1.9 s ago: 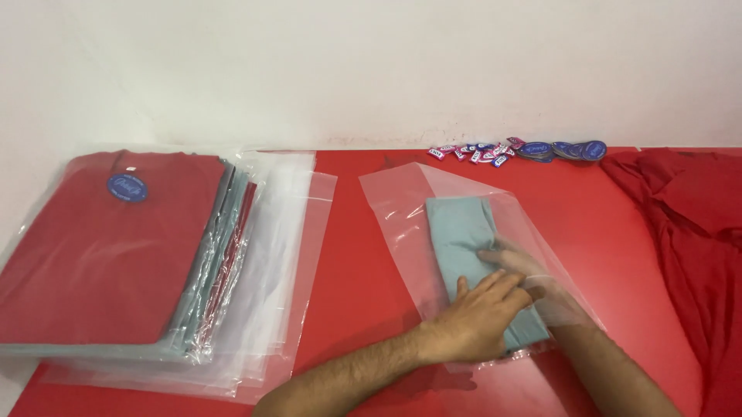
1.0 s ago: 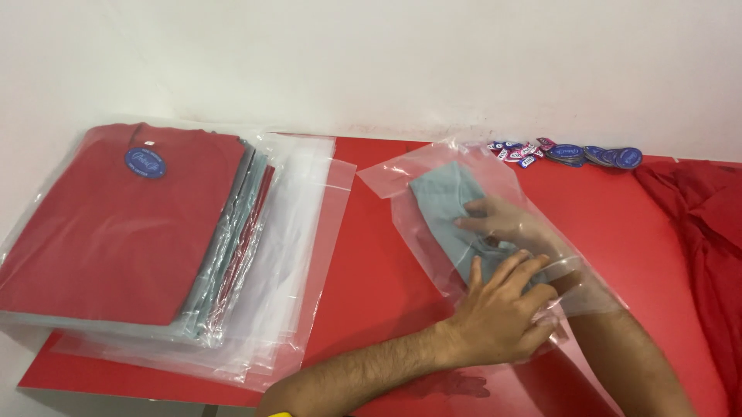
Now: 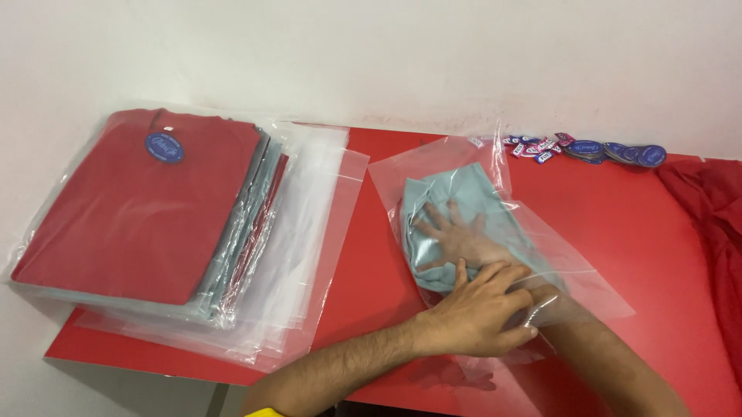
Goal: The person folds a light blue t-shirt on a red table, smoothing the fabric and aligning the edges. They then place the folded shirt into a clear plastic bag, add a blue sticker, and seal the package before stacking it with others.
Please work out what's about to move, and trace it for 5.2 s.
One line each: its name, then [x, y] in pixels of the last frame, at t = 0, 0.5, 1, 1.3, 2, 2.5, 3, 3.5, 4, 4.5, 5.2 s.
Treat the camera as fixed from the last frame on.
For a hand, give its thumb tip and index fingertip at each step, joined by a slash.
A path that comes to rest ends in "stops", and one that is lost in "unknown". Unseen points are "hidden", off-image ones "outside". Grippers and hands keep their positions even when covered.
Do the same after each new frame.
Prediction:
light blue t-shirt: [470, 235] [481, 229] [486, 241] [484, 238] [470, 229] [480, 224] [479, 223] [474, 235] [461, 214] [453, 230] [460, 237]
clear plastic bag: [493, 240] [498, 238] [497, 247] [501, 246] [492, 253] [497, 246] [496, 247] [494, 257] [483, 240] [480, 246] [480, 251]
left hand: [532, 335]/[527, 315] [556, 337]/[551, 304] [542, 334]/[538, 320] [561, 351]/[556, 321] [465, 249]/[451, 213] [459, 253]/[452, 220] [419, 225]/[421, 210] [424, 226]/[414, 206] [440, 242]/[427, 215] [449, 240]/[437, 222] [444, 174]/[431, 158]
right hand: [421, 268]/[412, 220] [425, 249]/[410, 215] [455, 286]/[449, 249] [440, 257]/[435, 238] [391, 208]/[386, 187] [407, 196]/[403, 180] [444, 283]/[435, 251] [468, 299]/[457, 267] [454, 266]/[449, 233] [505, 257]/[512, 222] [507, 272]/[517, 233]

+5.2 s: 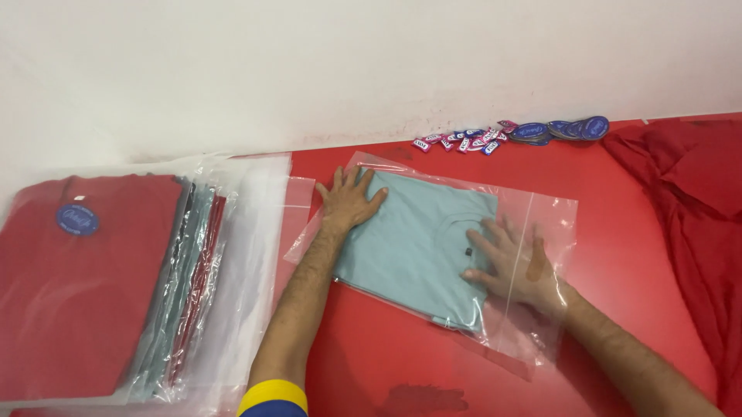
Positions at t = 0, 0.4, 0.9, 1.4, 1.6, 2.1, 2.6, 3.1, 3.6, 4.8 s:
light blue t-shirt: [417, 247] [412, 246] [388, 254] [391, 262] stops
clear plastic bag: [441, 257] [438, 254] [412, 255] [412, 248] [412, 248] [412, 248] [404, 252] [410, 260] [426, 272] [426, 272]
blue oval sticker: [595, 127] [595, 127] [595, 127] [595, 127] [593, 127] [580, 130] [565, 167] [498, 237] [455, 261] [449, 260]
left hand: [385, 189]/[373, 173] [378, 193]/[369, 175] [372, 240]/[350, 213] [502, 271]/[491, 234] [502, 271]/[492, 236] [498, 269]/[492, 239] [486, 253]/[493, 236] [502, 268]/[510, 246] [404, 243]/[400, 219] [400, 243]/[394, 222]
right hand: [465, 278]/[470, 234] [458, 288]/[457, 240] [474, 260]/[466, 223] [605, 134]/[613, 140] [592, 127]/[606, 130] [587, 131]/[586, 140] [576, 167]/[580, 171] [519, 247]/[507, 232] [462, 265]/[463, 240] [453, 258]/[467, 274]

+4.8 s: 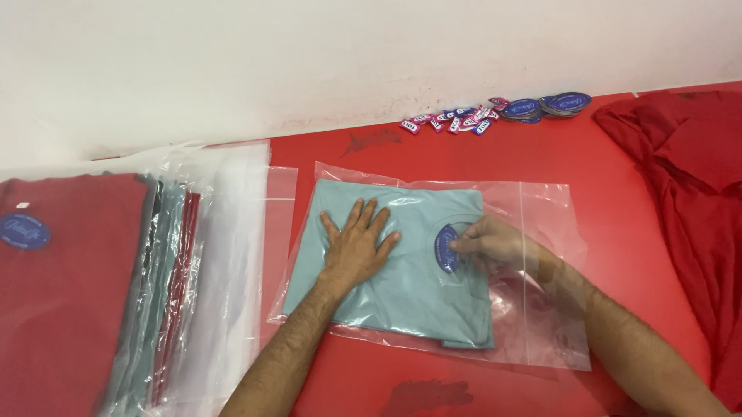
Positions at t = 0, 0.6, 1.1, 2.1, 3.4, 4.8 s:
left hand: [396, 235]/[388, 211] [412, 237]/[384, 203] [438, 214]/[422, 191] [363, 216]/[348, 195] [485, 199]/[493, 182] [508, 215]/[489, 181]
right hand: [451, 247]/[465, 262] [595, 200]/[585, 199] [470, 247]/[481, 216] [375, 225]/[382, 196] [490, 231]/[496, 207] [522, 299]/[511, 254]

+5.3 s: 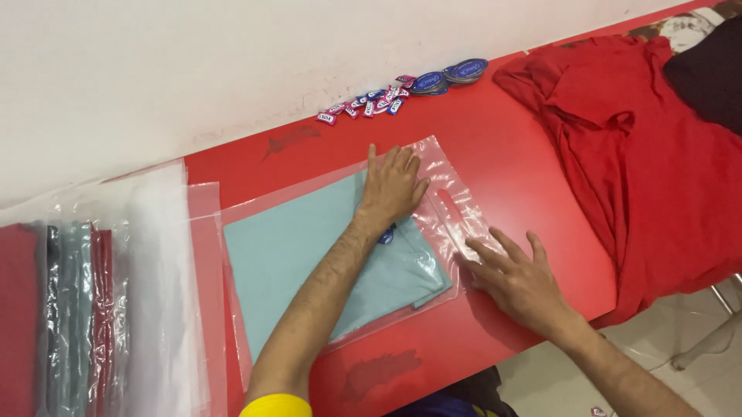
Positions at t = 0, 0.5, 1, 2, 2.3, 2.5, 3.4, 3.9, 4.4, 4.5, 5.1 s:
left hand: [428, 182]/[419, 158] [462, 244]/[433, 196] [463, 242]/[434, 196] [469, 240]/[434, 197] [463, 246]/[440, 209] [457, 239]/[441, 205] [442, 209]/[432, 179] [445, 195]/[426, 165] [442, 185]/[414, 141] [442, 187]/[413, 140] [434, 169]/[418, 144]
right hand: [472, 282]/[461, 261] [474, 291]/[469, 267] [466, 290]/[477, 279] [472, 274]/[468, 262] [472, 275]/[467, 263] [474, 274]/[468, 265] [461, 254]/[452, 228] [457, 255]/[447, 224] [457, 257]/[447, 228] [456, 255]/[447, 229] [439, 229]/[436, 199]

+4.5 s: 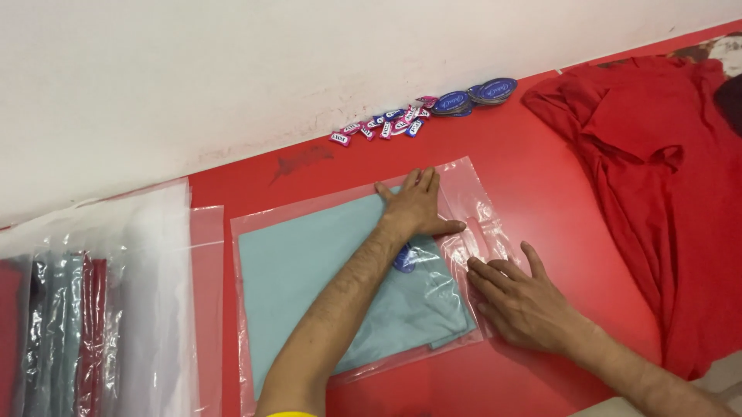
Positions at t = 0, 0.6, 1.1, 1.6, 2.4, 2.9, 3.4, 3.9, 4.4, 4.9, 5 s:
light blue t-shirt: [350, 286] [350, 286] [350, 286] [350, 286] [414, 320] [408, 326] [386, 340] outside outside outside outside
clear plastic bag: [373, 278] [373, 278] [373, 278] [373, 278] [421, 296] [419, 301] [387, 306] [18, 385] outside outside outside
blue oval sticker: [402, 257] [402, 257] [402, 257] [402, 257] [428, 260] [417, 266] [369, 289] outside outside outside outside
left hand: [466, 227]/[435, 172] [457, 204]/[439, 174] [453, 194]/[444, 172] [453, 194]/[443, 173] [379, 206]/[363, 188] [353, 284]/[340, 282] [301, 342]/[306, 275] outside outside outside outside
right hand: [479, 305]/[470, 274] [461, 271]/[458, 237] [475, 278]/[465, 243] [489, 307]/[478, 277] [543, 270]/[550, 237] [506, 271]/[516, 267] [461, 260]/[456, 224] [150, 276]/[131, 215] outside [10, 331]/[22, 275] [39, 319]/[49, 272]

